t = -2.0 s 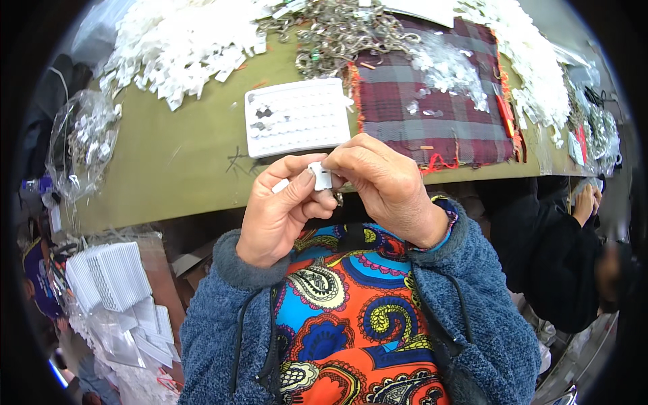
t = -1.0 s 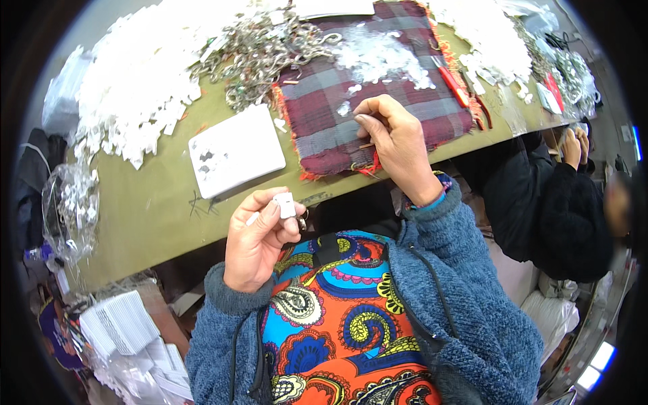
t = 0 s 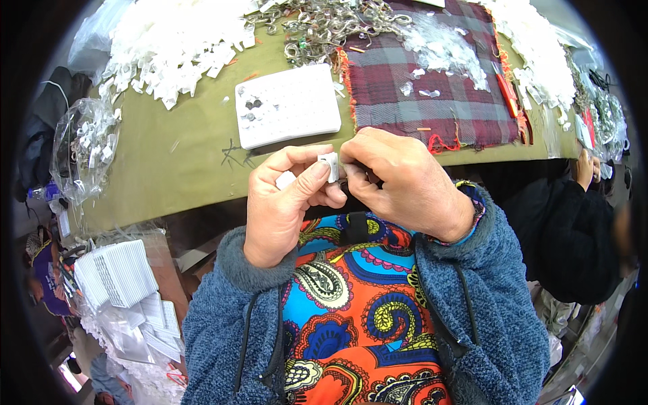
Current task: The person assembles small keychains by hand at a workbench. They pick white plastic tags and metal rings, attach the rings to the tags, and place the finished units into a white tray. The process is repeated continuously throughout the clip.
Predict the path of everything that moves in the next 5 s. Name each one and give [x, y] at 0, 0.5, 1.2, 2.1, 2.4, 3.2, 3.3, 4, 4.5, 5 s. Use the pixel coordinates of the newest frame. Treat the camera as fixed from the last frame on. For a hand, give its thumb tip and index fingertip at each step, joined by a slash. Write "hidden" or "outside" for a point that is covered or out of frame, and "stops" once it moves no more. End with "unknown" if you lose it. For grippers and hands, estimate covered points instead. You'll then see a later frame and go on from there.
white plastic tag with metal ring: [329, 167] [331, 161] [306, 171] [214, 180] [221, 168] [202, 160] [202, 160] [201, 181] [226, 181] [244, 180]
white hinged plastic tag: hidden hidden hidden hidden [237, 76] [206, 145] [207, 145] [210, 162] [235, 164] [261, 165]
metal ring piece: hidden hidden hidden hidden hidden [279, 20] [282, 20] [223, 146] [255, 159] [269, 147]
left hand: [319, 164]/[330, 152] [310, 151]/[329, 145] [285, 161]/[307, 156] [201, 165]/[220, 157] [207, 148]/[228, 139] [206, 152]/[215, 138] [206, 153]/[215, 136] [218, 174]/[215, 153] [247, 177]/[246, 159] [268, 171]/[256, 160]
right hand: [350, 170]/[349, 160] [384, 143]/[375, 121] [321, 161]/[321, 157] [267, 45]/[267, 43] [253, 82]/[253, 77] [286, 12]/[281, 11] [289, 14]/[284, 12] [246, 134]/[233, 133] [278, 157]/[265, 157] [274, 146]/[271, 141]

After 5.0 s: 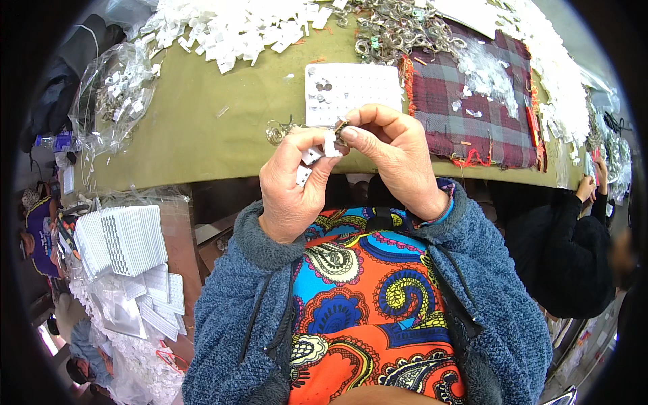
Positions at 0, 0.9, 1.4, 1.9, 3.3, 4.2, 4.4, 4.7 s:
white plastic tag with metal ring: [311, 156] [296, 156] [297, 154] [276, 173] [306, 163] [283, 143] stops
white hinged plastic tag: [331, 145] [310, 137] [311, 137] [303, 150] [324, 146] [301, 130] [299, 126] [296, 122]
metal ring piece: [341, 130] [326, 151] [328, 152] [323, 156] [331, 164] [326, 149] [325, 145] [324, 134]
left hand: [337, 152]/[327, 139] [311, 153]/[313, 143] [312, 147]/[311, 138] [313, 155]/[305, 145] [322, 161]/[325, 152] [291, 140]/[303, 126] [289, 136]/[302, 124] [290, 136]/[296, 126]
right hand: [347, 130]/[342, 125] [330, 155]/[328, 151] [330, 159]/[331, 148] [339, 167]/[325, 134] [341, 169]/[337, 159] [341, 113]/[337, 100] [338, 112]/[328, 97] [337, 110]/[327, 99]

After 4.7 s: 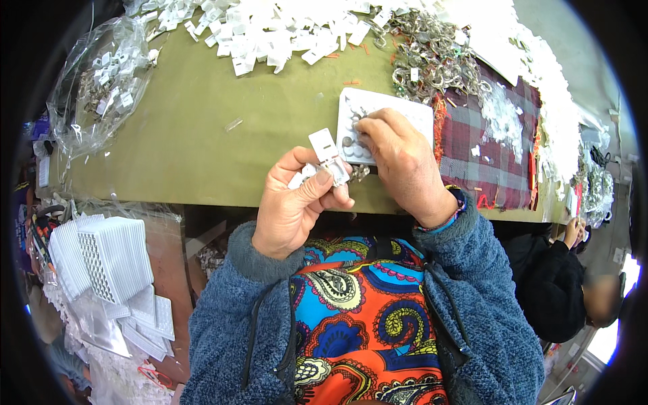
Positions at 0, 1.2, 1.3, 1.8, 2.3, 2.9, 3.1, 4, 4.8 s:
white plastic tag with metal ring: [308, 172] [299, 186] [296, 182] [308, 188] [322, 207] [347, 218] hidden hidden [363, 202]
white hinged plastic tag: [328, 155] [316, 174] [314, 170] [330, 169] [346, 189] [371, 206] [364, 223] [402, 213] [388, 208]
metal ring piece: [358, 173] [347, 196] [345, 192] [342, 194] [361, 214] [382, 235] [387, 234] [410, 231] [400, 223]
left hand: [321, 170]/[326, 158] [318, 184]/[324, 170] [316, 181]/[324, 167] [323, 188]/[325, 176] [339, 205]/[342, 195] [369, 219]/[372, 212] [351, 212]/[370, 208] [398, 200]/[399, 199] [372, 203]/[383, 189]
right hand: [368, 144]/[360, 131] [359, 145]/[356, 129] [354, 145]/[352, 133] [351, 189]/[349, 178] [357, 230]/[357, 209] [367, 202]/[368, 197] [370, 240]/[370, 219] [489, 169]/[492, 166] [417, 199]/[415, 194]

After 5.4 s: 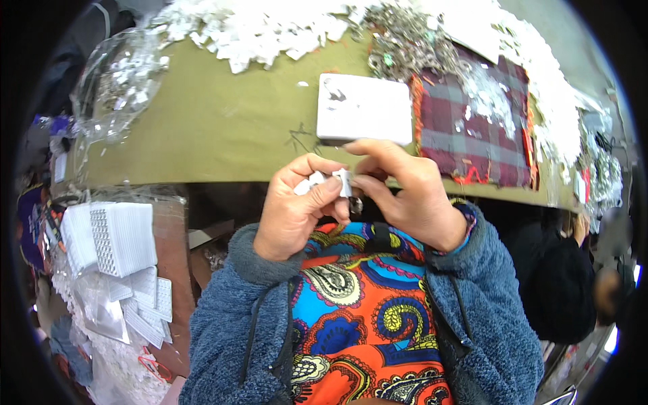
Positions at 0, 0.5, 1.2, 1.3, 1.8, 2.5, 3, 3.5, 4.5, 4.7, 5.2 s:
white hinged plastic tag: [342, 183] [349, 165] hidden hidden hidden hidden hidden hidden hidden hidden hidden
metal ring piece: [355, 205] [357, 187] hidden hidden hidden hidden hidden hidden hidden hidden hidden
white hinged plastic tag: hidden hidden hidden hidden [249, 68] [296, 74] [323, 145] [361, 205] [332, 157] [326, 154] [329, 151]
metal ring piece: hidden hidden hidden hidden [358, 32] [382, 31] [353, 156] [368, 161] [357, 165] [344, 173] [342, 163]
left hand: [335, 179]/[341, 170] [338, 153]/[341, 146] [278, 57]/[262, 55] [275, 57]/[260, 55] [252, 72]/[241, 68] [285, 80]/[304, 77] [310, 154]/[341, 144] [357, 220]/[370, 205] [337, 173]/[339, 154] [332, 172]/[332, 150] [324, 161]/[333, 150]
right hand: [364, 184]/[352, 159] [368, 173]/[367, 165] [382, 177]/[381, 168] [387, 174]/[386, 166] [362, 30]/[365, 28] [380, 11]/[380, 16] [389, 145]/[377, 145] [384, 137]/[373, 132] [350, 173]/[356, 166] [343, 182]/[344, 173] [348, 169]/[347, 158]

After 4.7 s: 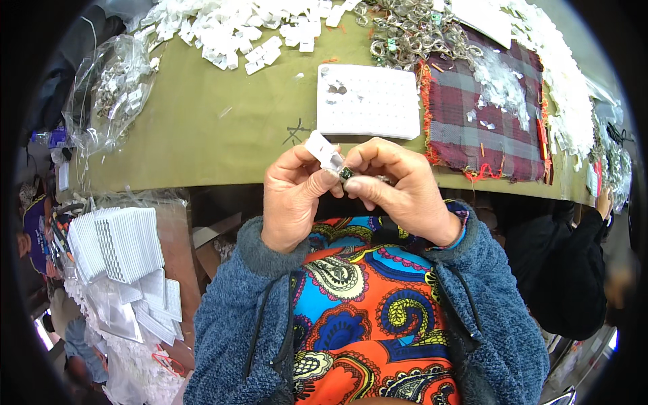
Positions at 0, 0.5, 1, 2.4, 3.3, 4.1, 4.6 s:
white hinged plastic tag: [326, 153] [329, 149] [326, 145] [324, 165] [302, 134] [303, 132] [321, 146]
metal ring piece: [346, 174] [344, 163] [340, 165] [364, 176] [335, 140] [334, 143] [341, 167]
left hand: [333, 172]/[333, 148] [324, 160]/[334, 147] [322, 154]/[331, 145] [327, 172]/[334, 159] [291, 143]/[310, 125] [294, 142]/[310, 129] [306, 158]/[326, 142]
right hand: [345, 184]/[346, 173] [350, 169]/[349, 157] [348, 177]/[341, 156] [352, 179]/[352, 175] [349, 98]/[347, 92] [344, 120]/[340, 111] [346, 156]/[331, 145]

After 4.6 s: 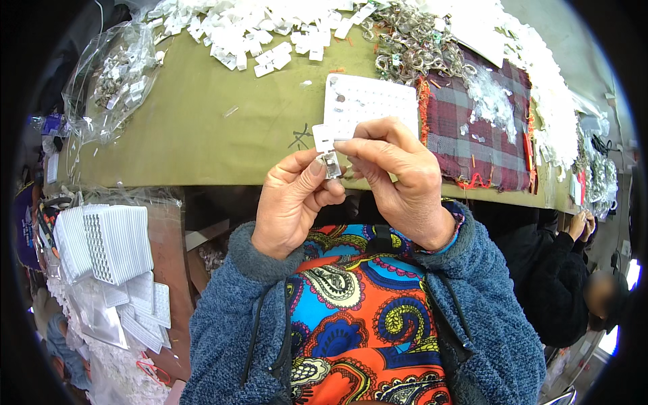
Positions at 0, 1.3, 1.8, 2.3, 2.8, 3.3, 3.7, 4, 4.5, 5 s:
white hinged plastic tag: [327, 151] [303, 142] [334, 153] [339, 159] [358, 191] [375, 187] [385, 183] [384, 182] [369, 174] [356, 177]
metal ring piece: [345, 172] [334, 160] [346, 173] [358, 187] [370, 213] [388, 202] [401, 194] [399, 194] [385, 184] [367, 196]
left hand: [313, 162]/[331, 148] [300, 148]/[313, 136] [319, 158]/[336, 145] [337, 175]/[349, 161] [346, 186]/[362, 183] [362, 169]/[373, 182] [377, 168]/[382, 174] [376, 167]/[381, 172] [351, 165]/[370, 160] [345, 172]/[357, 164]
right hand: [353, 161]/[341, 149] [354, 114]/[343, 99] [344, 160]/[347, 147] [360, 190]/[350, 174] [358, 190]/[361, 171] [373, 206]/[390, 189] [473, 145]/[476, 140] [470, 140]/[470, 137] [392, 181]/[384, 164] [375, 183]/[365, 157]

